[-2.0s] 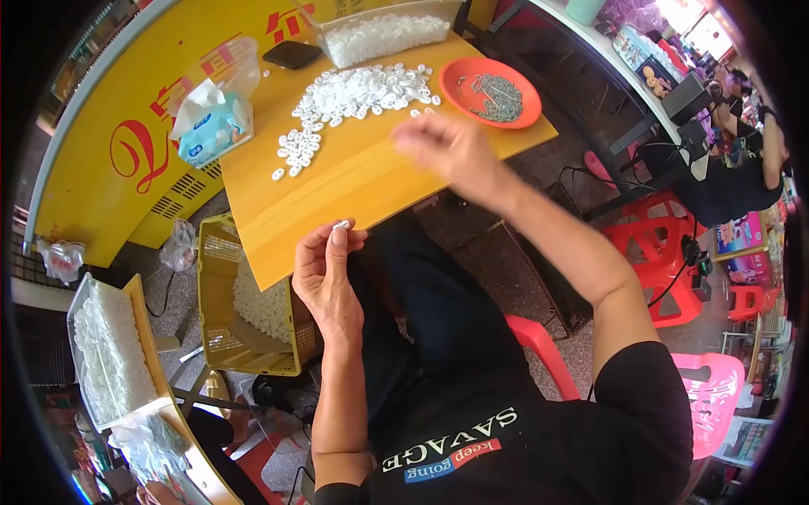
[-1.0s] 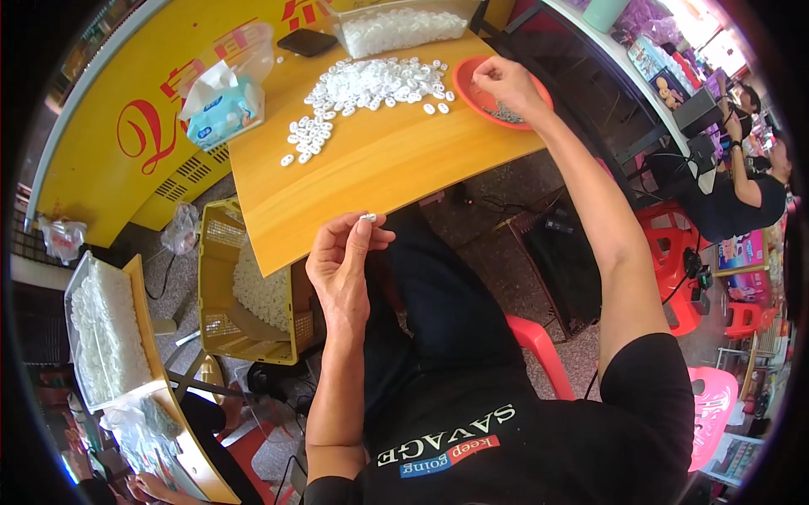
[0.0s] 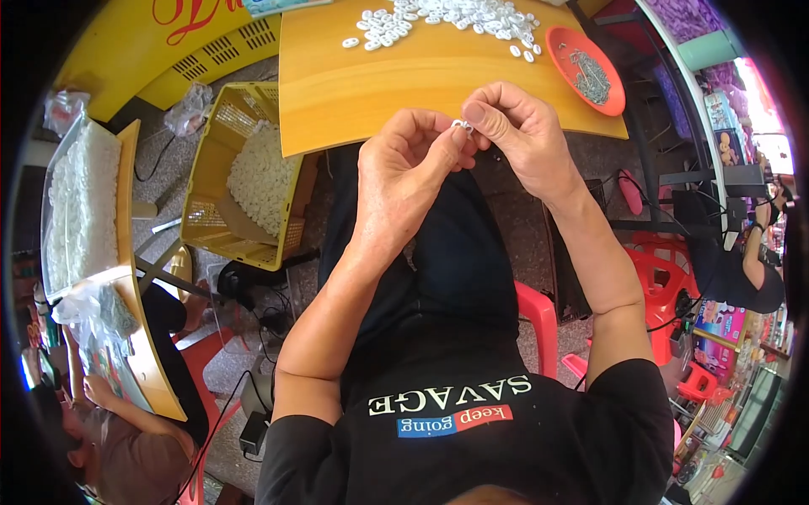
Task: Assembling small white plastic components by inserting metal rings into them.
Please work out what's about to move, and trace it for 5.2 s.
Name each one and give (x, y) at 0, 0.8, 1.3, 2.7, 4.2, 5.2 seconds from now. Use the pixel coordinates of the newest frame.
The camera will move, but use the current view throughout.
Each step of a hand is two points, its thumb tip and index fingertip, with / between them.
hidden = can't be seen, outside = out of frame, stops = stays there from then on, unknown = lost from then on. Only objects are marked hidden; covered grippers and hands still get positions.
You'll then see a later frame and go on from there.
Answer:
white oval plastic piece: (461, 125) (446, 115) (447, 117) (423, 115) (425, 103) (349, 93)
small metal ring: (466, 124) (451, 113) (452, 117) (432, 113) hidden hidden
white oval plastic piece: (514, 50) (514, 50) (514, 50) (512, 53) (427, 98) (349, 91)
left hand: (461, 127)/(458, 129) (443, 116)/(446, 118) (449, 117)/(449, 121) (420, 116)/(422, 118) (419, 108)/(426, 116) (349, 96)/(374, 83)
right hand: (471, 109)/(464, 117) (458, 99)/(453, 107) (457, 103)/(454, 113) (518, 48)/(524, 52) (442, 105)/(437, 101) (373, 90)/(364, 43)

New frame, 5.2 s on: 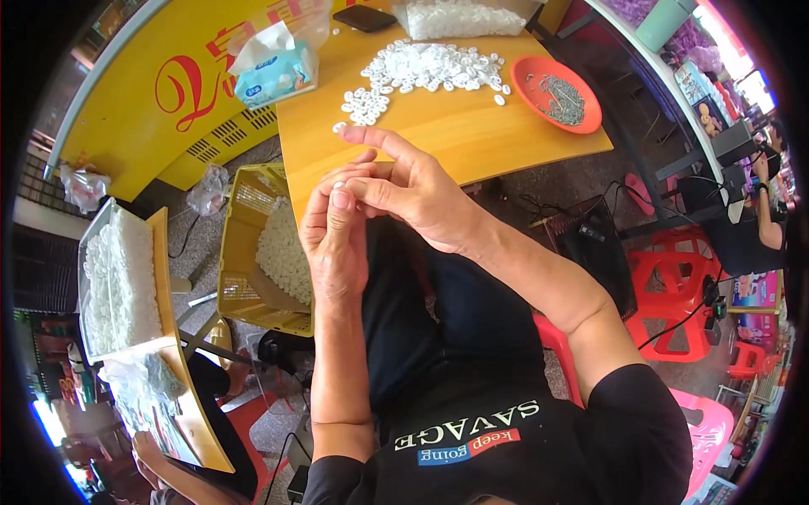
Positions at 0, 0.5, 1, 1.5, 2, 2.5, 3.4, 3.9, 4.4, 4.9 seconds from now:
left hand: (340, 191)/(359, 173) (232, 221)/(218, 237) (314, 184)/(288, 168) (354, 184)/(336, 163) (356, 186)/(343, 166) (368, 187)/(366, 172) (368, 186)/(368, 174) (373, 183)/(368, 166) (367, 185)/(363, 172) (373, 181)/(369, 176)
right hand: (357, 183)/(344, 137) (436, 82)/(425, 76) (432, 104)/(402, 92) (451, 94)/(446, 88) (432, 94)/(431, 93) (426, 107)/(425, 104) (408, 97)/(408, 98) (467, 92)/(468, 90) (474, 128)/(477, 129) (469, 131)/(471, 132)

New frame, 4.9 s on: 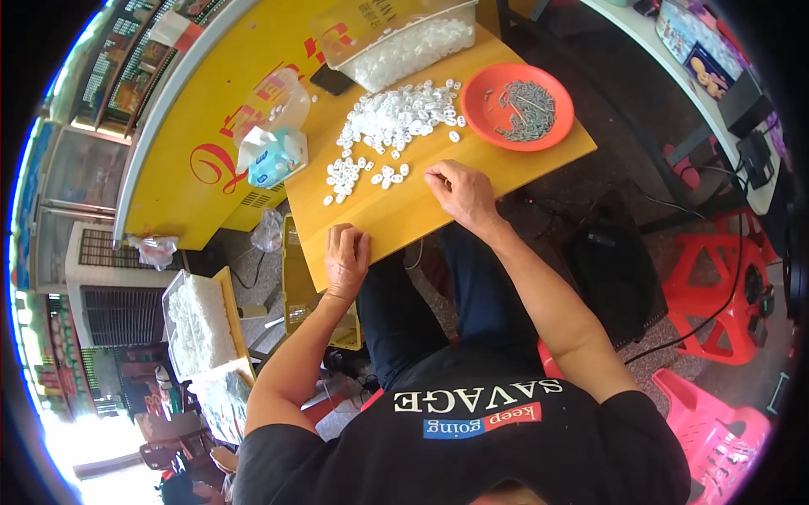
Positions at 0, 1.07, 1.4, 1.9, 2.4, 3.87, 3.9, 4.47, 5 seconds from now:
left hand: (365, 236)/(359, 234) (359, 196)/(363, 176) (373, 182)/(383, 162) (407, 168)/(405, 161) (371, 183)/(365, 176) (344, 158)/(340, 154) (342, 160)/(339, 155) (367, 149)/(365, 141) (378, 151)/(377, 147)

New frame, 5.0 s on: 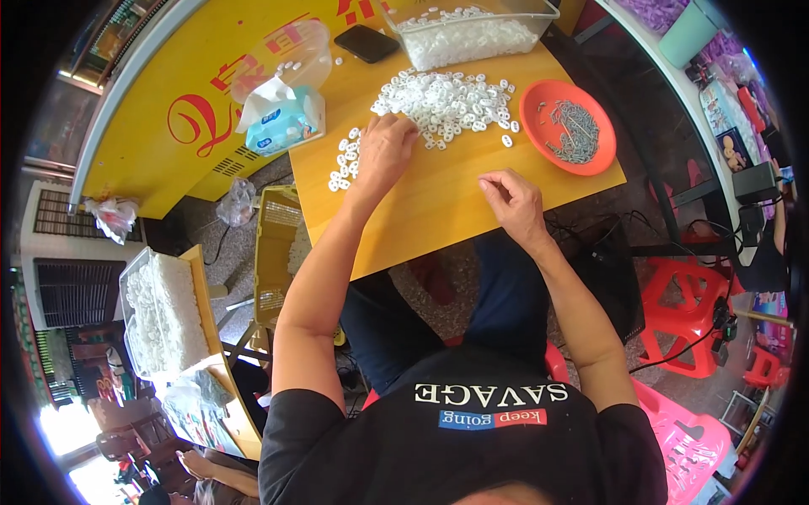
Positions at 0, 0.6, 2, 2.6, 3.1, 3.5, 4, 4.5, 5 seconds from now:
white oval plastic piece: hidden hidden (460, 181) (470, 206) (458, 200) (470, 196) (470, 189) (472, 198) (469, 200)
small metal ring: hidden hidden hidden hidden hidden hidden (487, 182) (479, 194) (474, 198)
left hand: (413, 135)/(413, 130) (413, 136)/(410, 128) (459, 186)/(451, 174) (466, 207)/(469, 206) (453, 200)/(454, 203) (463, 195)/(465, 198) (465, 194)/(467, 193) (469, 205)/(467, 199) (470, 205)/(468, 202)
right hand: (485, 182)/(487, 179) (486, 179)/(488, 176) (470, 180)/(460, 175) (484, 209)/(480, 182) (550, 118)/(549, 115) (548, 120)/(551, 118) (494, 180)/(485, 173) (491, 188)/(483, 186) (481, 194)/(482, 194)

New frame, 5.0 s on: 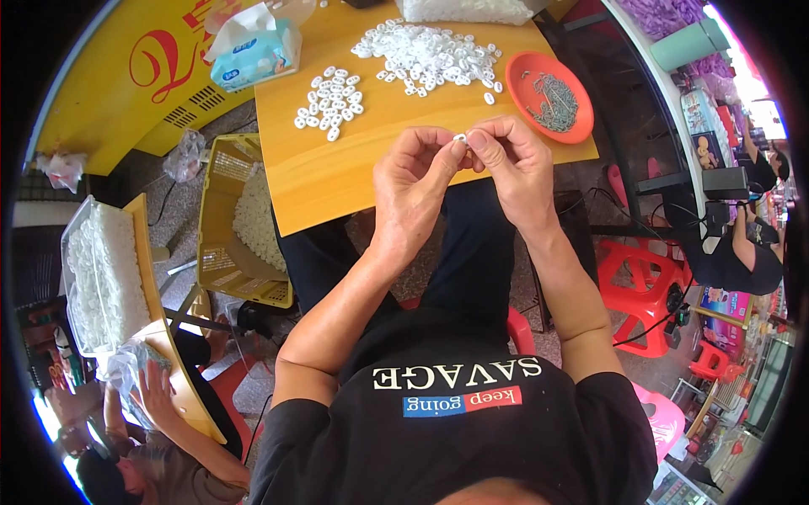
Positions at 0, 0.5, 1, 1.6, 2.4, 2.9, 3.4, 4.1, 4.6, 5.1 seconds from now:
white oval plastic piece: (460, 139) (465, 141) (447, 148) (447, 140) (448, 125) (458, 129) (457, 133) (373, 158) (233, 202) hidden
white oval plastic piece: (489, 98) (489, 98) (489, 98) (461, 111) (468, 118) (464, 124) (460, 128) (374, 156) (233, 201) hidden
left hand: (461, 143)/(457, 142) (465, 145)/(462, 146) (446, 149)/(445, 150) unknown
right hand: (474, 133)/(472, 135) (478, 138)/(486, 135) (476, 121)/(479, 127) (465, 111)/(466, 106) (481, 122)/(465, 112) (477, 132)/(466, 117) (475, 131)/(459, 121) (391, 165)/(386, 118) (423, 107)/(420, 99) (427, 110)/(434, 109)

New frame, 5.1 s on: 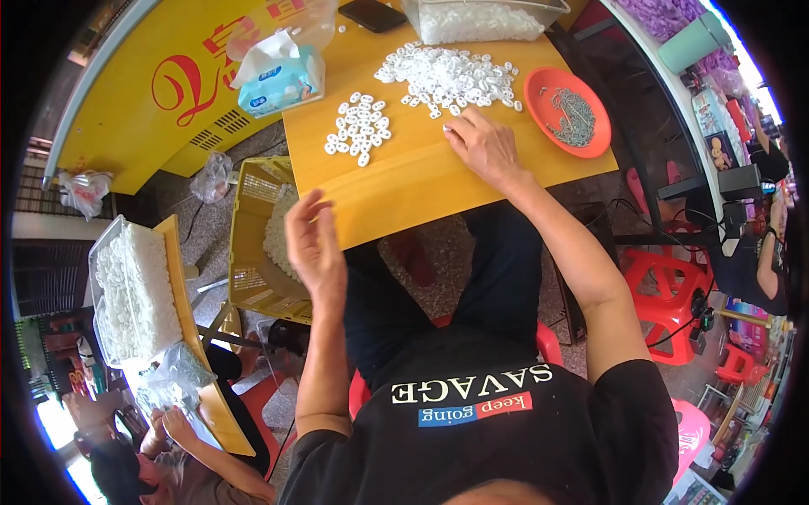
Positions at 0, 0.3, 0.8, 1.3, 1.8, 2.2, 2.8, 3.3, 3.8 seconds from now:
white oval plastic piece: (446, 129) (443, 145) (439, 145) (445, 155) (471, 155) (457, 154) (455, 158) stops
left hand: (326, 211)/(316, 192) (433, 171)/(433, 161) (423, 165)/(426, 162) (441, 162)/(441, 156) (463, 165)/(461, 155) (454, 157)/(452, 159) (451, 162)/(452, 162) stops
right hand: (451, 133)/(457, 132) (468, 129)/(471, 130) (443, 148)/(447, 142) (452, 155)/(451, 158) (474, 151)/(475, 160) (559, 88)/(560, 88) (551, 97)/(552, 98) (546, 96)/(545, 94) (535, 100)/(540, 99)

